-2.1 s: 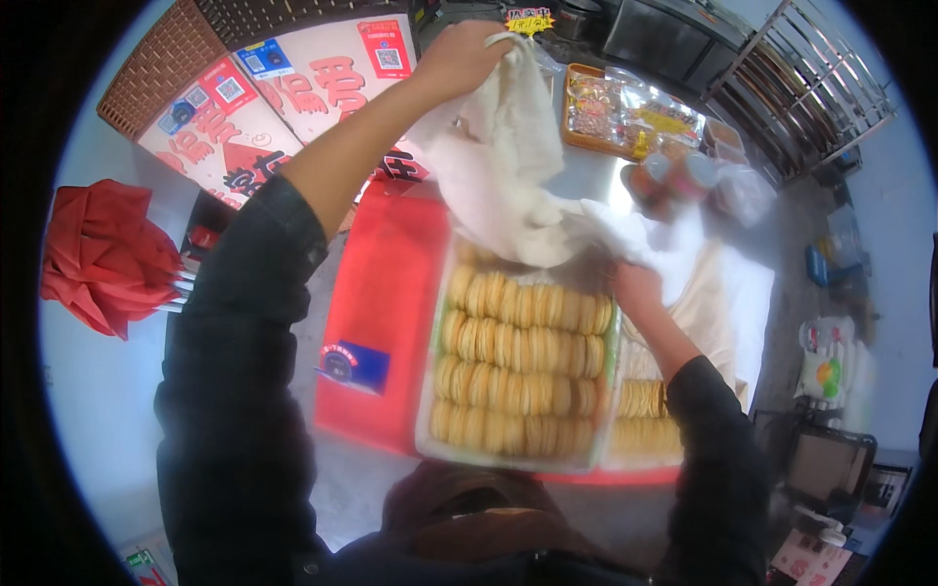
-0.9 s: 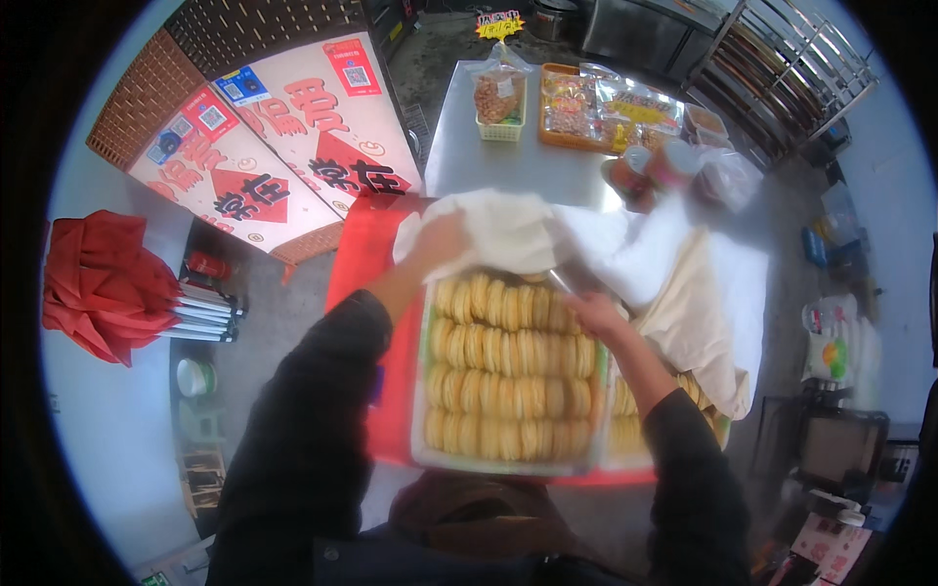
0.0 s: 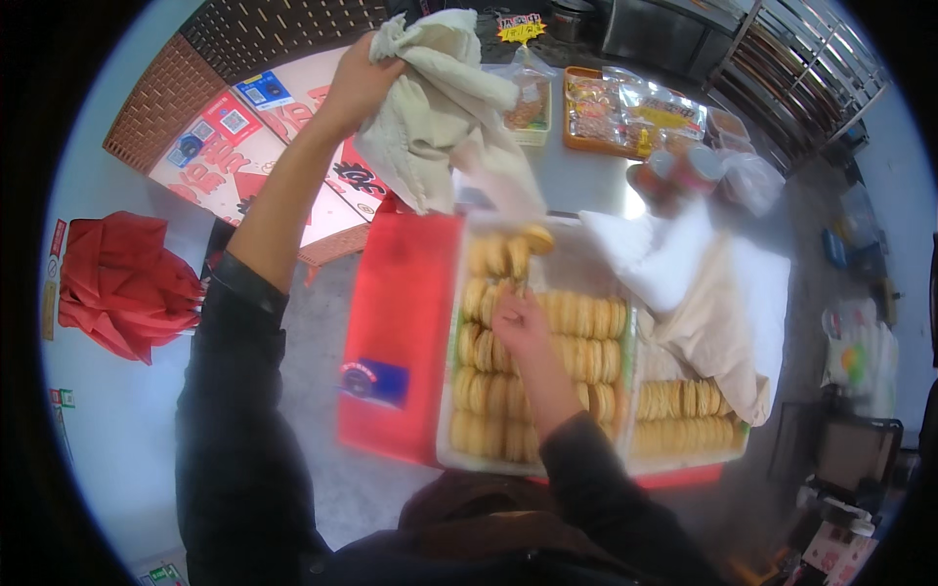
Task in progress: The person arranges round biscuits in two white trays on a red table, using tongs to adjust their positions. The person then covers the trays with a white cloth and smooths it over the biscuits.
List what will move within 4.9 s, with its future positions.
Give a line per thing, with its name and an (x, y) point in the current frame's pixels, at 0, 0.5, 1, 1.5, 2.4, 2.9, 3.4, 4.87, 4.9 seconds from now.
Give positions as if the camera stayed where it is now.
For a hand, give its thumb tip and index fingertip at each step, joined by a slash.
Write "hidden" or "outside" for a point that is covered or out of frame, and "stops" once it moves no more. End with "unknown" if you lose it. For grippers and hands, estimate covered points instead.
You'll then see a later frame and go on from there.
off-white thin cloth: (437, 117) (410, 139) (405, 155) (405, 172) (410, 157) (400, 160) (383, 145) (437, 164) (442, 168)
metal tongs: (519, 281) (532, 307) (567, 261) (576, 271) (539, 310) (537, 279) (528, 241) (627, 339) (639, 346)
round golden biscuit: (536, 237) (536, 237) (536, 237) (547, 247) (525, 268) (519, 263) (523, 271) stops
left hand: (405, 62)/(400, 41) (376, 84)/(369, 64) (373, 106)/(367, 90) (368, 122)/(362, 105) (371, 113)/(368, 92) (359, 117)/(351, 100) (337, 104)/(325, 90) (386, 109)/(377, 89) (383, 115)/(375, 93)
right hand: (529, 286)/(512, 282) (556, 315)/(534, 335) (588, 273)/(603, 264) (597, 291)/(614, 287) (565, 322)/(543, 338) (552, 283)/(544, 303) (553, 267)/(567, 266) (627, 367)/(641, 360) (638, 377)/(653, 371)

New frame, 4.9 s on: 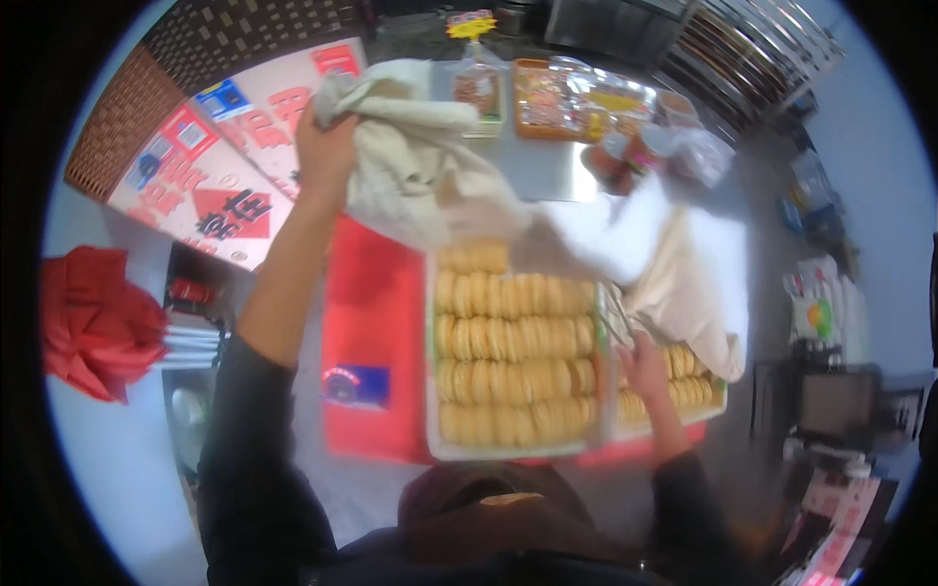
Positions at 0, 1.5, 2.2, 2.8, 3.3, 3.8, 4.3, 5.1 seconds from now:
off-white thin cloth: (418, 158) (554, 372) (502, 348) (554, 543) (497, 546) (492, 580) (484, 566) outside
metal tongs: (616, 318) hidden hidden hidden (721, 330) stops
left hand: (359, 108)/(349, 88) (382, 262)/(393, 247) (556, 355)/(551, 328) (595, 560)/(602, 547) (396, 558)/(410, 533) (417, 567)/(422, 562) (388, 540)/(389, 524) outside
right hand: (618, 348)/(631, 342) (700, 413)/(689, 392) (666, 476)/(664, 458) (592, 507)/(577, 491) (623, 540)/(601, 523) (585, 576)/(577, 571) (588, 566)/(594, 547) (587, 553)/(589, 546)

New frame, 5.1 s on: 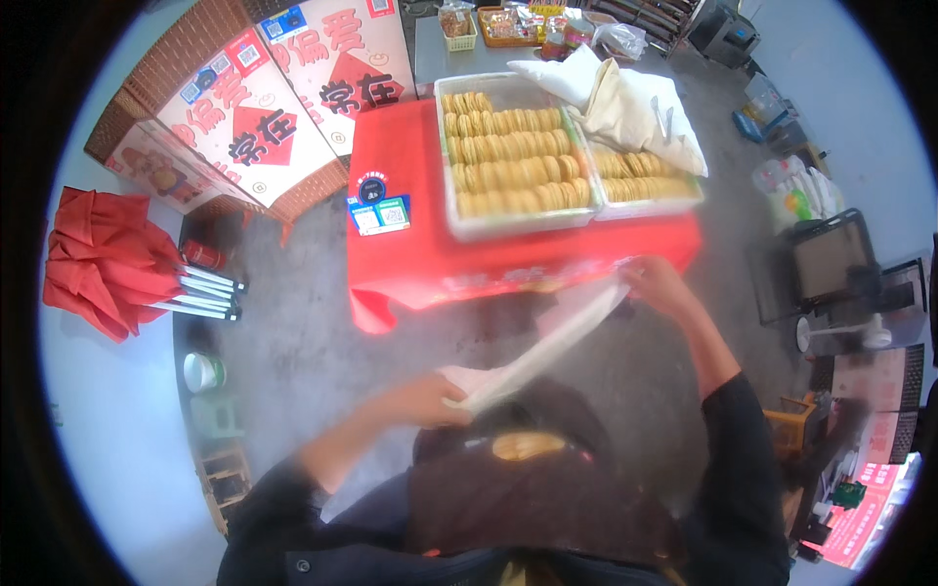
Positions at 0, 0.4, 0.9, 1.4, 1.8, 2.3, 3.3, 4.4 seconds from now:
off-white thin cloth: (545, 346) (599, 328) (502, 220) (452, 235) (456, 199) (496, 94) (495, 46) (521, 138)
white padded quilt: (583, 79) (583, 79) (583, 79) (592, 71) (603, 83) (632, 75) (655, 61) (655, 61)
left hand: (466, 419)/(461, 412) (622, 428)/(622, 424) (517, 248)/(503, 223) (362, 214)/(320, 217) (308, 107)/(276, 147) outside outside (453, 234)/(455, 222)
right hand: (623, 278)/(623, 280) (555, 199)/(550, 180) (523, 234)/(529, 188) (561, 92)/(555, 72) (627, 87)/(630, 99) (647, 87)/(647, 74) (601, 7)/(602, 11) (626, 194)/(616, 178)

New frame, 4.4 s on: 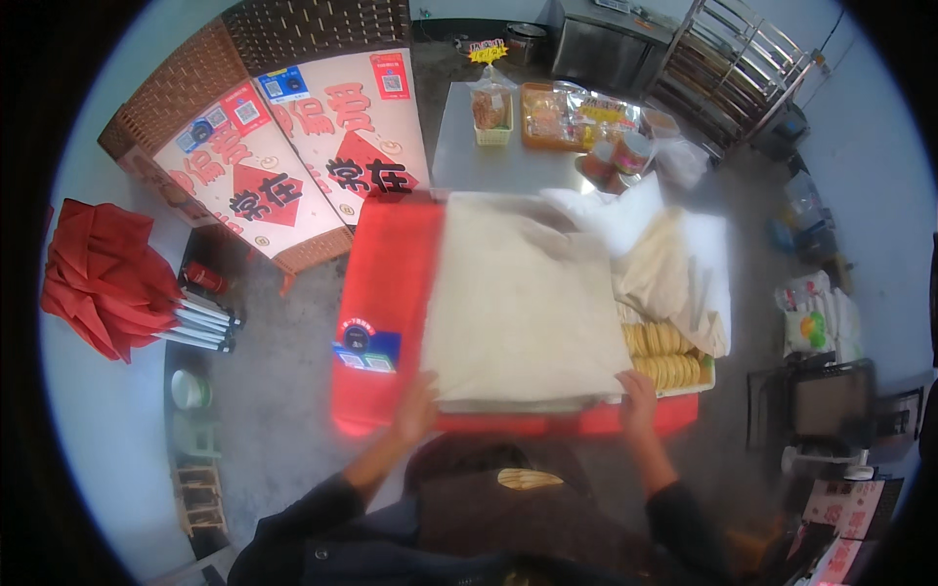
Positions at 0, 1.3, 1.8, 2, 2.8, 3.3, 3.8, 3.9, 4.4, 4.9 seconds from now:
metal tongs: (692, 288) (692, 288) (692, 288) (692, 288) (700, 234) (706, 247) (706, 247) (706, 247) (706, 247) hidden
white padded quilt: (638, 220) (640, 220) (619, 236) (619, 236) (619, 236) (619, 236) (619, 236) (619, 236) (619, 236) (625, 266)
beige cloth: (663, 278) (663, 278) (663, 278) (663, 278) (659, 283) (636, 308) (642, 358) (642, 361) (625, 372) (625, 372)
left hand: (430, 401)/(435, 389) (492, 245)/(476, 227) (490, 238)/(468, 223) (508, 227)/(498, 214) (641, 246)/(632, 232) (584, 301)/(586, 289) (567, 365)/(579, 354) (570, 370)/(582, 357) (580, 399)/(577, 378) (529, 424)/(510, 423)
right hand: (623, 392)/(618, 376) (597, 223)/(604, 207) (549, 253)/(547, 251) (632, 281)/(637, 271) (702, 256)/(712, 245) (698, 337)/(695, 331) (722, 392)/(721, 389) (726, 384)/(725, 379) (709, 383)/(711, 380) (684, 252)/(677, 253)

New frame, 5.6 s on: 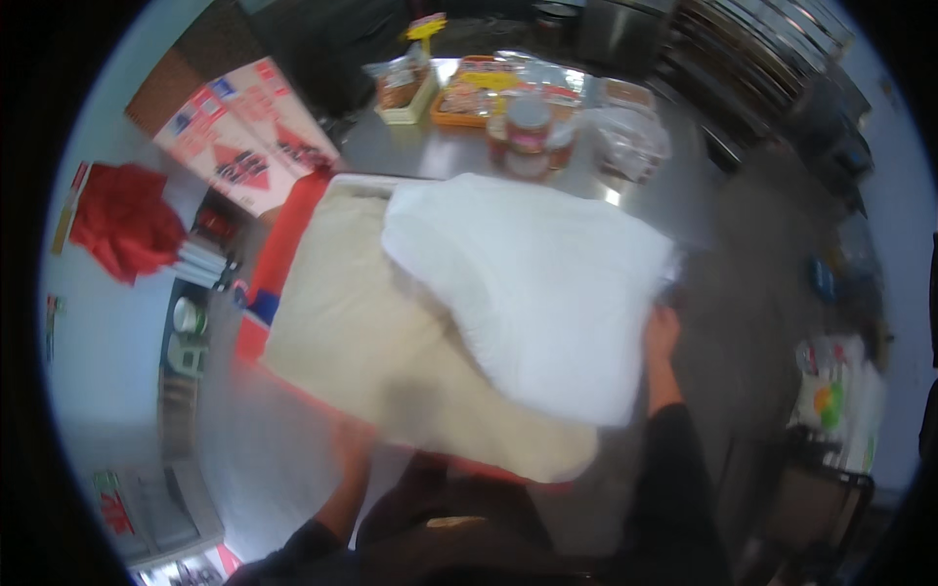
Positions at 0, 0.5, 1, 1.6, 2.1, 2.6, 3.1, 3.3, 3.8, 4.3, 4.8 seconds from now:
metal tongs: hidden (470, 281) (306, 225) (312, 246) (299, 239) stops
white padded quilt: (535, 286) (456, 259) (438, 248) (533, 281) (491, 245) (535, 231) (529, 225) stops
beige cloth: (484, 410) (484, 410) (484, 410) (484, 410) (484, 410) (502, 376) (495, 376) (502, 374) (515, 375) (533, 379) (541, 380)
white tray with two rows of biscuits: (506, 374) (506, 374) (506, 374) (506, 374) (506, 374) (506, 374) (506, 374) (513, 355) (522, 354) (538, 356) (547, 359)
left hand: (358, 425)/(348, 415) (382, 366)/(368, 336) (303, 254)/(293, 249) (316, 268)/(306, 263) (411, 311)/(434, 268) (390, 186)/(380, 189) (415, 391)/(418, 361) (433, 412)/(434, 374) (444, 404)/(430, 368) (465, 404)/(451, 373) (483, 404)/(463, 374)
right hand: (655, 310)/(656, 306) (440, 318)/(415, 300) (362, 282)/(368, 260) (531, 394)/(562, 374) (589, 249)/(590, 235) (577, 362)/(585, 340) (572, 442)/(582, 442) (586, 446)/(593, 444) (617, 441)/(632, 437) (603, 433)/(615, 432) (624, 431)/(636, 427)

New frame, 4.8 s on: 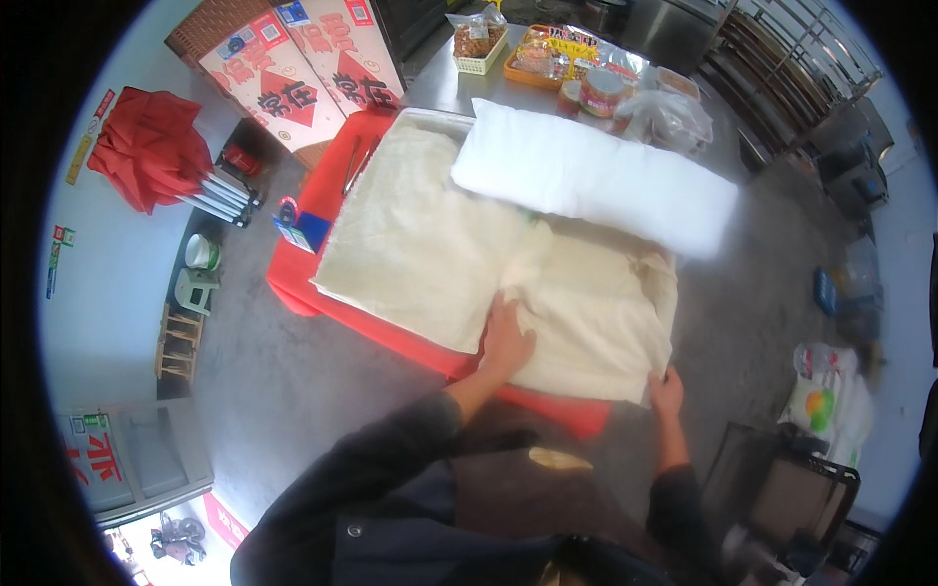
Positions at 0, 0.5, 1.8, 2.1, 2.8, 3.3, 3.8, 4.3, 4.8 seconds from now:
white padded quilt: (594, 176) (594, 176) (594, 176) (594, 176) (594, 176) (583, 183) (569, 96) (447, 183) (442, 230)
beige cloth: (586, 315) (589, 310) (586, 313) (562, 310) (558, 298) stops
white tray with two rows of biscuits: (589, 299) (596, 297) (591, 300) (568, 297) (564, 282) stops
left hand: (533, 332)/(516, 302) (516, 315)/(507, 308) (511, 352)/(523, 347) (480, 365)/(484, 353) (381, 293)/(373, 291) (481, 144)/(468, 138) (401, 49)/(401, 38) (321, 183)/(316, 176) (317, 247)/(322, 239)
right hand: (652, 374)/(661, 373) (555, 245)/(547, 226) (660, 335)/(664, 336) (635, 330)/(639, 329) (646, 324)/(675, 321) (709, 221)/(728, 214) (790, 214)/(796, 205) (648, 323)/(650, 318) (601, 361)/(605, 348)

